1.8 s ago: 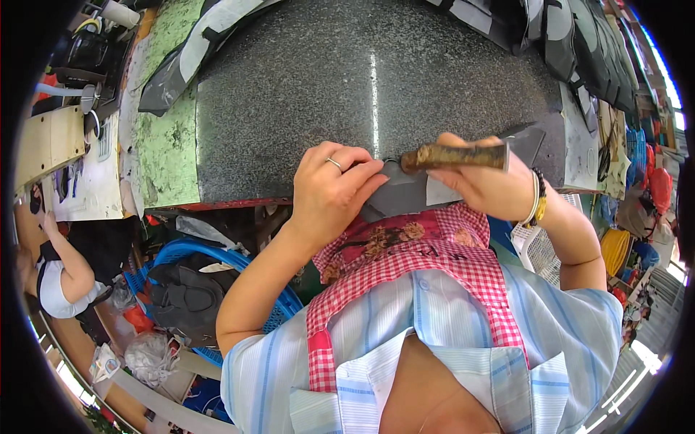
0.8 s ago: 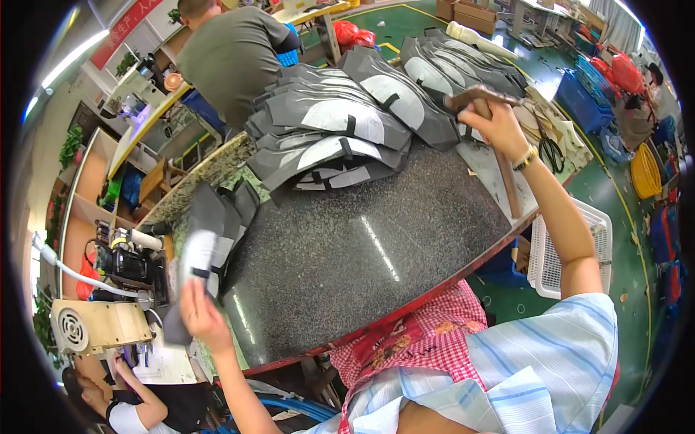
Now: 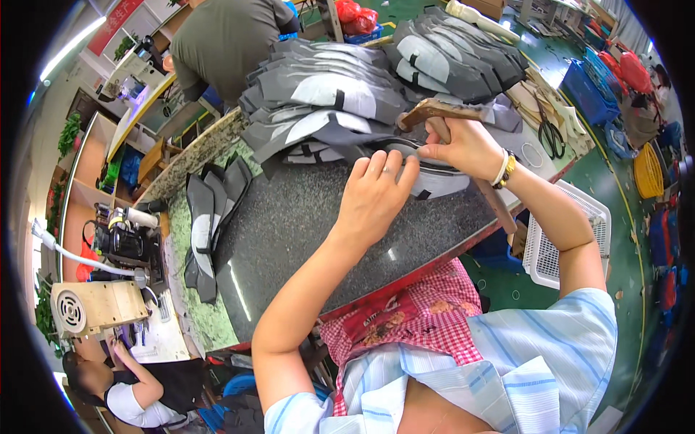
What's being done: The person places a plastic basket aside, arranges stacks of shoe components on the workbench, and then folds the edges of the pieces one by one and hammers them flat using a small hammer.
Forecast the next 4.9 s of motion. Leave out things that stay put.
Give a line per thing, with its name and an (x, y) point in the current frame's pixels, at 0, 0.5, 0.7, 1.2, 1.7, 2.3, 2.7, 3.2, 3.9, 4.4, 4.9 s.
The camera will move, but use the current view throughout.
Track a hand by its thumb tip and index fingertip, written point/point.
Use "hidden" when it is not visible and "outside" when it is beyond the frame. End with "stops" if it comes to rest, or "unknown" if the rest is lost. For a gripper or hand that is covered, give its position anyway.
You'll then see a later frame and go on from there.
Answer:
small hammer with wooden handle: (440, 119) (444, 107) (421, 234) (411, 206) (408, 202) (390, 253) (368, 247) (341, 268) (362, 274) (339, 272) (333, 288)
gray shoe piece with white patch: (424, 174) (367, 278) (355, 289) (365, 284) (354, 283) (357, 291) (357, 294) (353, 303) (375, 280) (367, 282) (371, 274)
left hand: (402, 187)/(409, 159) (343, 293)/(332, 278) (329, 287)/(324, 270) (374, 240)/(374, 234) (372, 259)/(371, 246) (346, 282)/(349, 272) (337, 293)/(336, 287) (320, 308)/(321, 304) (329, 299)/(332, 293) (324, 311)/(314, 303) (326, 306)/(315, 305)
right hand: (421, 151)/(427, 130) (426, 127)/(429, 108) (413, 254)/(403, 240) (402, 228)/(397, 217) (400, 223)/(396, 219) (392, 257)/(377, 247) (371, 269)/(353, 265) (350, 285)/(332, 282) (361, 276)/(350, 268) (341, 291)/(334, 279) (338, 295)/(324, 290)

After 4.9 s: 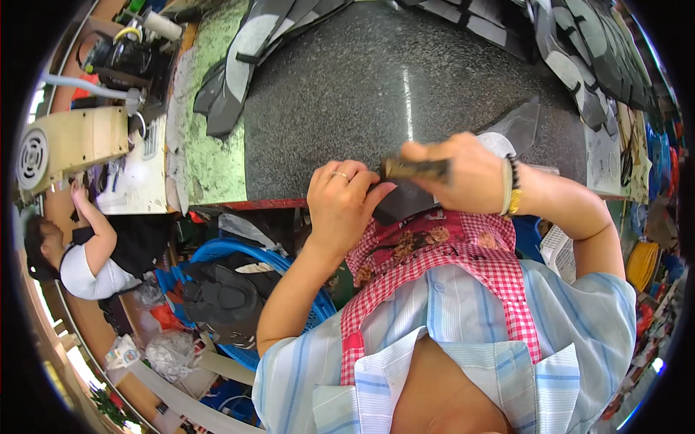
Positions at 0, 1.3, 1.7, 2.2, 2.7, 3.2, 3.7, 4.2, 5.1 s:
small hammer with wooden handle: (417, 170) (537, 146) (512, 189) (521, 145) (511, 147) (499, 149) (463, 158) (500, 148) (454, 162)
gray shoe piece with white patch: (456, 174) (251, 47) stops
gray shoe piece with white patch: (565, 67) (472, 190) (422, 189) (439, 185) (429, 191) (430, 196) (425, 205) (473, 181) (461, 192)
left hand: (388, 188)/(377, 182) (453, 194)/(439, 166) (468, 152)/(470, 132) (475, 151)/(480, 141) (460, 171)/(469, 155) (423, 182)/(426, 173) (386, 197)/(392, 189) (429, 176)/(433, 167) (393, 192)/(391, 181)
right hand: (419, 180)/(404, 168) (515, 174)/(518, 146) (501, 200)/(508, 179) (518, 156)/(511, 143) (509, 167)/(496, 148) (492, 181)/(469, 162) (465, 185)/(442, 165) (495, 165)/(487, 157) (443, 184)/(439, 169)

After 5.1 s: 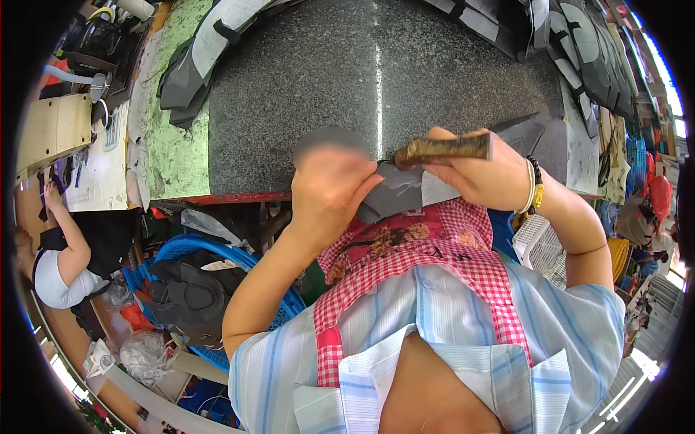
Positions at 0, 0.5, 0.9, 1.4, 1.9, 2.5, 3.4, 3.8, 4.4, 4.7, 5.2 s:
small hammer with wooden handle: (444, 150) (433, 132) (596, 48) (559, 17) (544, 6) outside (513, 190) (516, 160) (481, 173) (464, 177) (532, 134)
gray shoe piece with white patch: (447, 182) (454, 172) outside (221, 14) stops
gray shoe piece with white patch: hidden hidden hidden hidden (504, 36) (524, 118) (421, 173) (418, 176) (407, 187) (407, 193) (466, 166)
left hand: (373, 179)/(373, 167) (408, 193)/(407, 167) (190, 45)/outside (508, 20)/outside (495, 39)/(506, 9) (549, 144)/(560, 117) (461, 154)/(468, 148) (440, 171)/(455, 156) (423, 170)/(435, 164) (412, 174)/(419, 170) (451, 157)/(452, 142)
right hand: (431, 173)/(427, 156) (427, 151)/(422, 130) (576, 38)/(576, 33) (534, 21)/(542, 12) (517, 15)/(529, 20) (515, 8)/(528, 8) (504, 204)/(505, 177) (506, 176)/(504, 163) (484, 189)/(478, 164) (471, 185)/(462, 172) (517, 152)/(516, 134)

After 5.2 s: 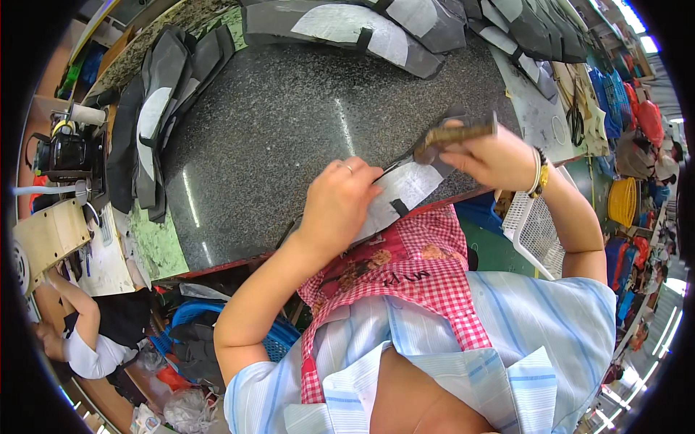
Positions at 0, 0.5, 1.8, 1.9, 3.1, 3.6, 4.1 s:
small hammer with wooden handle: (456, 136) (412, 182) (333, 199) (332, 208) outside outside (435, 195)
gray shoe piece with white patch: (393, 195) (386, 214) (371, 220) (370, 223) (151, 123) stops
gray shoe piece with white patch: hidden hidden hidden hidden (379, 26) (418, 180) (343, 195)
left hand: (379, 189)/(376, 174) (347, 209)/(355, 196) (298, 236)/(290, 228) (298, 237)/(292, 230) (381, 15)/outside (416, 191)/(391, 142) (394, 154)/(385, 135)
right hand: (444, 161)/(439, 142) (416, 184)/(400, 175) (329, 222)/(319, 207) (326, 220)/(317, 206) outside outside (438, 206)/(433, 181)

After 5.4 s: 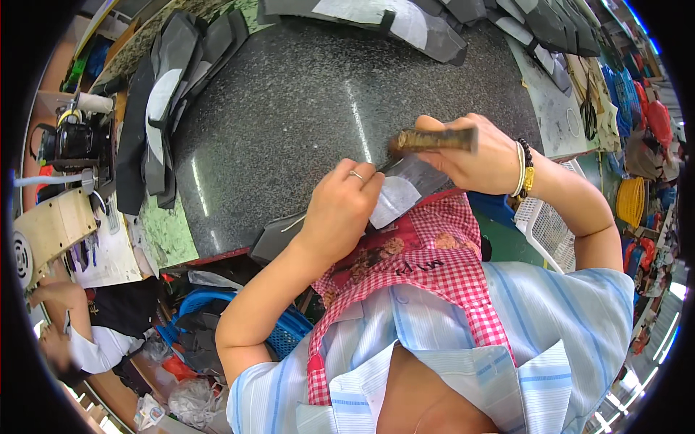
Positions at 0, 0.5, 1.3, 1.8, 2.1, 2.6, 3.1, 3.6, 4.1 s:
small hammer with wooden handle: (434, 141) (398, 163) (420, 154) (386, 195) (370, 196) (384, 88) outside outside (491, 21)
gray shoe piece with white patch: (367, 206) (361, 218) (397, 194) (395, 197) (396, 204) (408, 175) (143, 96) (139, 107) (139, 107)
gray shoe piece with white patch: hidden hidden hidden hidden hidden hidden outside outside (357, 195)
left hand: (370, 191)/(377, 177) (332, 215)/(335, 206) (354, 198)/(359, 187) (323, 212)/(321, 199) (328, 223)/(322, 213) (398, 218)/(396, 181) (157, 103)/(146, 76) (416, 5)/outside (353, 176)/(349, 158)
right hand: (432, 172)/(413, 154) (390, 186)/(376, 170) (410, 168)/(402, 152) (383, 202)/(373, 183) (365, 202)/(355, 189) (374, 122)/(362, 105) outside outside (480, 45)/(464, 29)

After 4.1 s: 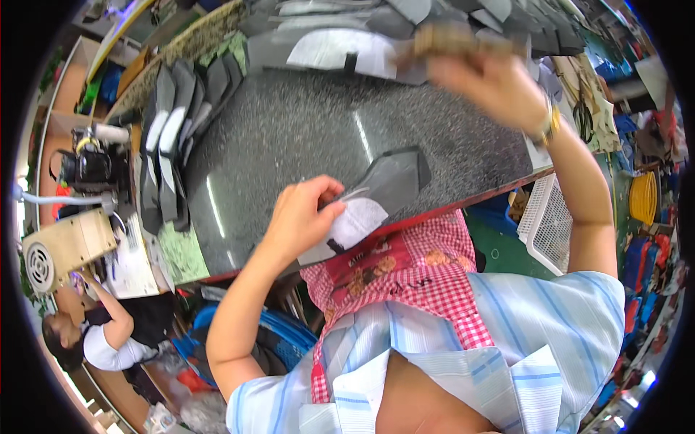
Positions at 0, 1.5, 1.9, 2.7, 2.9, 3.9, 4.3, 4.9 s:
small hammer with wooden handle: (456, 46) (414, 163) (394, 211) (399, 170) (400, 170) (338, 210) (334, 169) (459, 15)
gray shoe piece with white patch: (347, 220) (350, 233) (349, 236) (384, 212) (384, 214) (362, 228) (381, 209) (140, 136)
left hand: (343, 203)/(340, 186) (367, 209)/(371, 197) (339, 225)/(340, 215) (358, 209)/(361, 204) (338, 222)/(340, 214) (314, 239)/(306, 234) (371, 242)/(356, 215) (274, 103)/(280, 69)
right hand: (446, 73)/(431, 58) (421, 188)/(404, 172) (399, 210)/(384, 196) (395, 186)/(384, 177) (395, 205)/(387, 195) (332, 228)/(325, 213) (330, 191)/(326, 182) (440, 25)/(438, 24)

